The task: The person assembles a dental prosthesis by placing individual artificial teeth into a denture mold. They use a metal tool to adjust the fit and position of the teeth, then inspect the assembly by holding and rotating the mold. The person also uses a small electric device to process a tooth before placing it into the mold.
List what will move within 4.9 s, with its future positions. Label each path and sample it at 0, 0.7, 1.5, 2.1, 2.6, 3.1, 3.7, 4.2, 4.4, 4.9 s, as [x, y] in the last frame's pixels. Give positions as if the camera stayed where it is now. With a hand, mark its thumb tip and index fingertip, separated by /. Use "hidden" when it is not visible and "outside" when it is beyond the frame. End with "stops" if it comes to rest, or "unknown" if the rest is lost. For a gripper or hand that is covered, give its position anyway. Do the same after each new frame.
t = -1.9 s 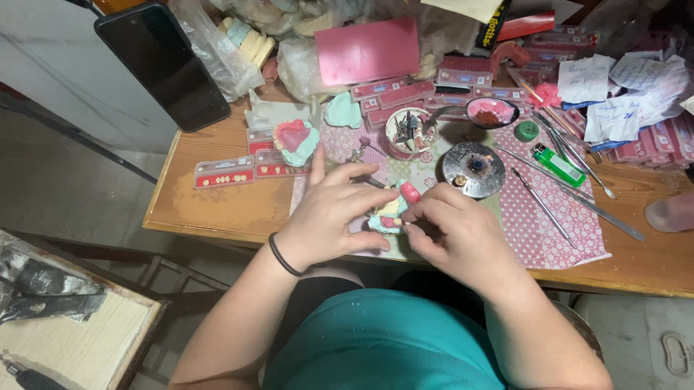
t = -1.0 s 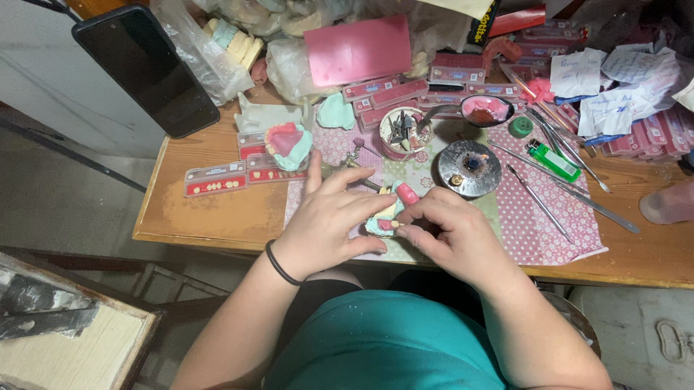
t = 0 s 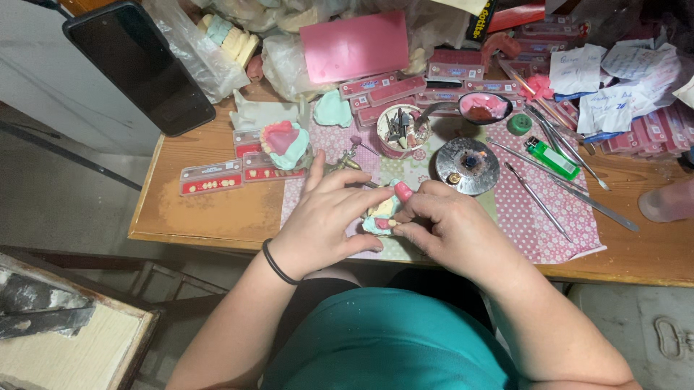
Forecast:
hinged articulator with denture casts: [347, 177] [346, 177] [338, 178] [370, 195] [390, 205] [403, 200] [399, 205] [390, 213] stops
left hand: [384, 250]/[390, 191] [384, 250]/[389, 187] [314, 185]/[259, 133] [341, 168]/[330, 119] [378, 192]/[400, 183] [351, 208]/[396, 155] [409, 239]/[400, 164] [400, 246]/[391, 170] stops
right hand: [395, 229]/[402, 223] [396, 230]/[400, 219] [398, 241]/[407, 155] [389, 265]/[420, 161] [394, 261]/[425, 163] [408, 252]/[435, 158] [406, 265]/[428, 163] [394, 276]/[414, 169] [391, 267]/[411, 171] [390, 268]/[410, 174]

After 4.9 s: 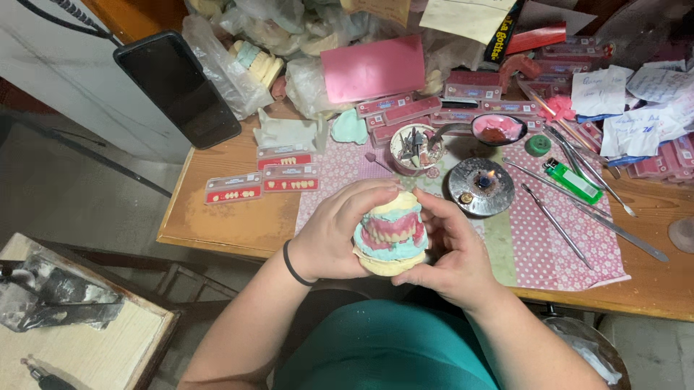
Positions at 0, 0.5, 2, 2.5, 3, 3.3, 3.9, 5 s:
left hand: [401, 262]/[398, 189] [402, 267]/[395, 190] [405, 263]/[394, 188] [403, 263]/[392, 189] [403, 266]/[389, 191] [404, 274]/[396, 197] [357, 218]/[378, 184] [373, 223]/[391, 192]
right hand: [396, 283]/[419, 191] [392, 281]/[421, 192] [393, 281]/[422, 193] [395, 281]/[423, 193] [394, 282]/[421, 193] [386, 282]/[417, 190] [387, 267]/[409, 196] [385, 266]/[407, 196]

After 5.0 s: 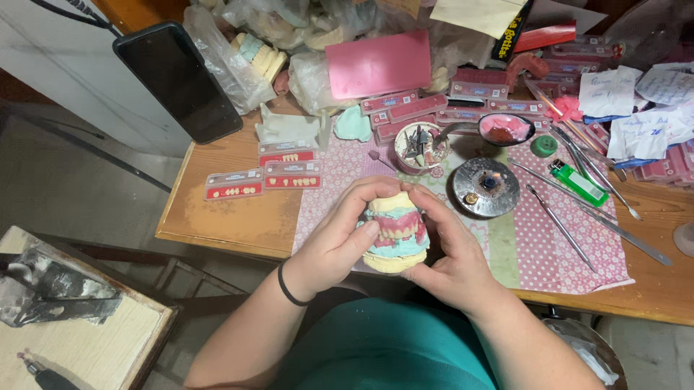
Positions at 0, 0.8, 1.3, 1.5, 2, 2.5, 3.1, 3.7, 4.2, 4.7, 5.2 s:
hinged articulator with denture casts: [395, 231] [396, 230] [400, 237] [399, 235] [405, 230] [406, 226] [362, 211] [348, 212] [356, 213] [356, 213] [349, 214]
left hand: [377, 223]/[396, 191] [377, 228]/[393, 189] [406, 270]/[398, 189] [406, 268]/[399, 192] [392, 253]/[408, 199] [394, 237]/[405, 174] [317, 210]/[307, 149] [299, 243]/[272, 200] [333, 246]/[297, 213] [420, 251]/[405, 230] [415, 247]/[404, 229]
right hand: [387, 266]/[411, 196] [388, 266]/[412, 193] [401, 276]/[422, 192] [400, 275]/[419, 192] [397, 282]/[428, 187] [405, 264]/[440, 168] [404, 257]/[425, 174] [430, 240]/[459, 199] [499, 237]/[511, 240] [556, 245]/[557, 230] [576, 257]/[568, 248]

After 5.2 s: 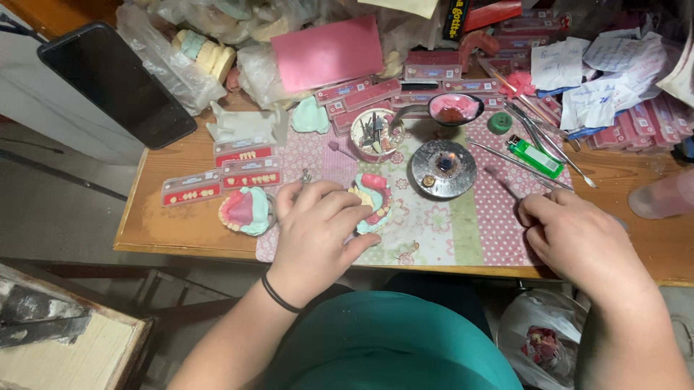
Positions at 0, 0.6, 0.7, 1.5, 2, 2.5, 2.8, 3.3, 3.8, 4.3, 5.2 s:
metal wax carving tool: [518, 199] [511, 191] [511, 191] [500, 195] [498, 193] [433, 259] [428, 258] [425, 255] [421, 264] [413, 265] [401, 270]
right hand: [540, 229]/[532, 222] [504, 186]/[497, 164] [510, 185]/[494, 173] [498, 199]/[488, 190] [501, 194]/[488, 179] [422, 250]/[412, 250] [422, 251]/[409, 247] [413, 245]/[397, 246] [414, 252]/[401, 250] [406, 254]/[397, 248] [400, 258]/[389, 257]

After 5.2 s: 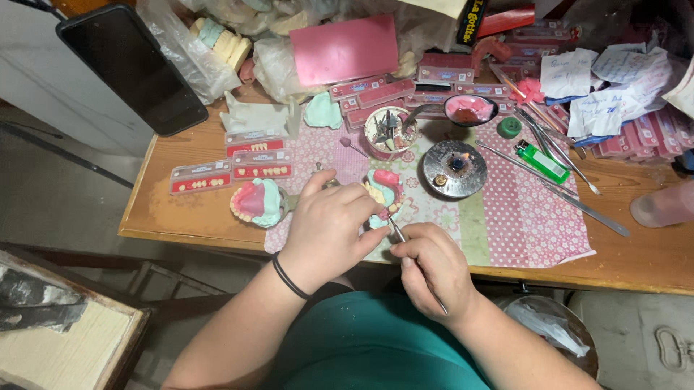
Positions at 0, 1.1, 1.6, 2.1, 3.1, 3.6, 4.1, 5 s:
hinged articulator with denture casts: [316, 199] [319, 202] [318, 203] [318, 204] [323, 207] [328, 209] [406, 230] [406, 230]
metal wax carving tool: [418, 263] [421, 264] [423, 265] [420, 265] [423, 262] [440, 259] [551, 220] [536, 218]
left hand: [387, 229]/[377, 216] [386, 231]/[376, 216] [389, 231]/[377, 218] [381, 231]/[378, 213] [385, 236]/[381, 211] [387, 218]/[384, 212] [439, 123]/[430, 120] [471, 101]/[452, 90]
right hand: [411, 254]/[399, 253] [413, 258]/[403, 254] [418, 259]/[408, 258] [413, 257]/[401, 258] [414, 253]/[404, 256] [438, 255]/[423, 257] [550, 209]/[534, 207] [537, 204]/[527, 207]

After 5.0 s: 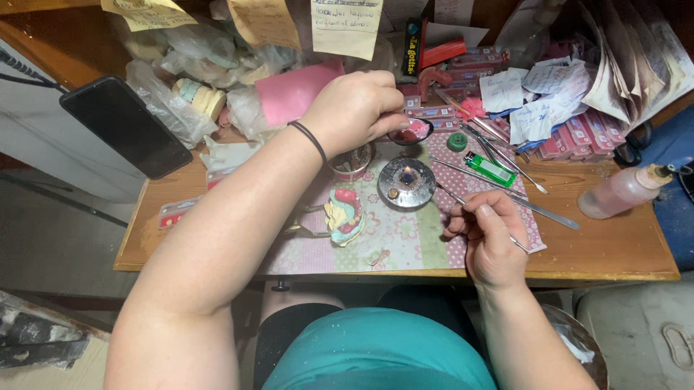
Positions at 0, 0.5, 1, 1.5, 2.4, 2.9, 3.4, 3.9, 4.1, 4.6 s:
hinged articulator with denture casts: [312, 222] [312, 222] [312, 222] [293, 207] [213, 218] [207, 216] [211, 214] [211, 215] [217, 216] [290, 213]
metal wax carving tool: [481, 217] [484, 209] [467, 206] stops
plastic squeeze-bottle alcohol torch: [621, 191] [621, 191] [621, 191] [621, 191] [400, 250] [395, 249] [392, 249] [396, 250] [403, 248] [605, 206]
left hand: [408, 120]/[392, 113] [381, 120]/[373, 104] [337, 253]/[324, 218] [346, 246]/[329, 220] [344, 233]/[319, 219] [345, 233]/[315, 218] [342, 233]/[314, 219] [341, 232]/[313, 220] [342, 235]/[314, 222] [344, 243]/[327, 223]
right hand: [480, 204]/[472, 207] [493, 204]/[476, 212] [471, 210]/[462, 201] [612, 208]/[649, 220] [373, 272]/[389, 230] [366, 262]/[380, 230] [366, 261]/[379, 229] [371, 263]/[382, 231] [378, 261]/[390, 222] [582, 211]/[622, 189]

